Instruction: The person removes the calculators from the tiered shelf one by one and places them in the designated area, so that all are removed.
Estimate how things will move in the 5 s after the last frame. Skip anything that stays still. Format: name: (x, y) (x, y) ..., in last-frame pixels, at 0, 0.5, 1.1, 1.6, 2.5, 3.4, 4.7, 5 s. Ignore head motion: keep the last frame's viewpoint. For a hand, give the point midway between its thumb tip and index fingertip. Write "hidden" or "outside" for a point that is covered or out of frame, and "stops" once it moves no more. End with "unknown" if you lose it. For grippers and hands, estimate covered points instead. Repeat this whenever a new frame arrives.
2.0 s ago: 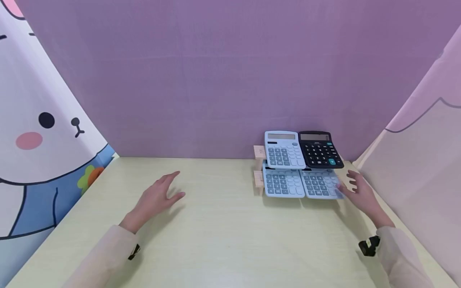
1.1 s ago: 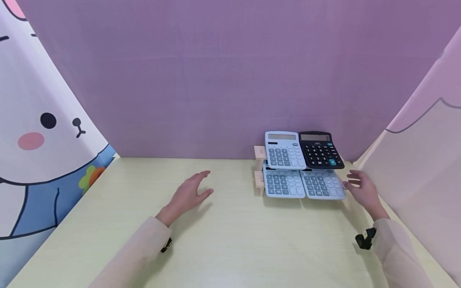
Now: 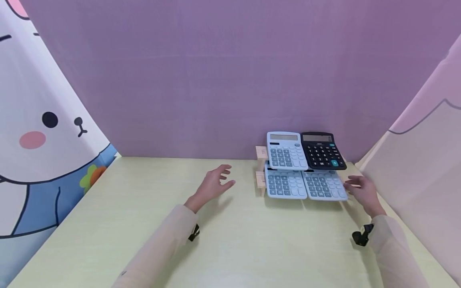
left hand: (232, 175) (241, 173) (248, 174) (253, 176) (257, 178) stops

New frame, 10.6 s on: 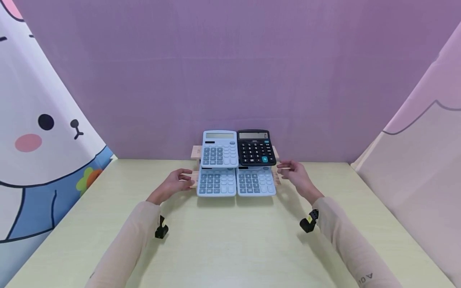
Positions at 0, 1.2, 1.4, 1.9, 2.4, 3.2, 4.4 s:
black calculator: (256, 148) (256, 147) (256, 148) (256, 148) (256, 147) (256, 148) (268, 146)
right hand: (279, 166) (273, 160) (273, 159) (273, 160) (272, 160) (274, 160) (285, 160)

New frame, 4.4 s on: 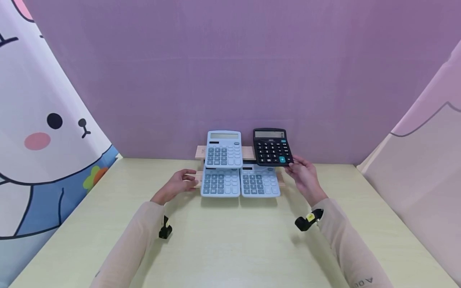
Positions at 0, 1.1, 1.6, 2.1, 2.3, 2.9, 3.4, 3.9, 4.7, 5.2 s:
black calculator: (272, 147) (294, 150) (299, 152) (304, 155) (305, 157) (302, 165) (300, 170) (299, 172) stops
right hand: (289, 161) (311, 165) (317, 167) (322, 170) (322, 172) (319, 178) (317, 182) (315, 184) stops

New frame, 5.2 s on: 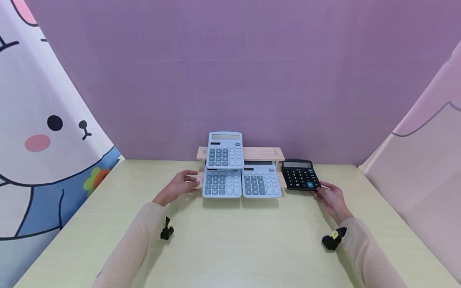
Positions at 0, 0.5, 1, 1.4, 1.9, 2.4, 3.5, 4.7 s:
right hand: (318, 186) (316, 187) (315, 189) (316, 189) (316, 190) (317, 191) (308, 180) (276, 174)

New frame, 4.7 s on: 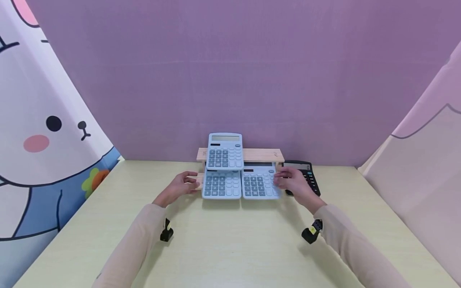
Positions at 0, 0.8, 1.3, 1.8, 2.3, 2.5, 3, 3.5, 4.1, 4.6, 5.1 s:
light blue calculator: (225, 151) (225, 151) (225, 151) (225, 151) (225, 151) (225, 151) (225, 151) (226, 151) (227, 152) (230, 152) (239, 153)
right hand: (275, 175) (254, 171) (245, 167) (242, 166) (240, 164) (240, 164) (240, 164) (241, 163) (241, 164) (245, 165) (255, 167)

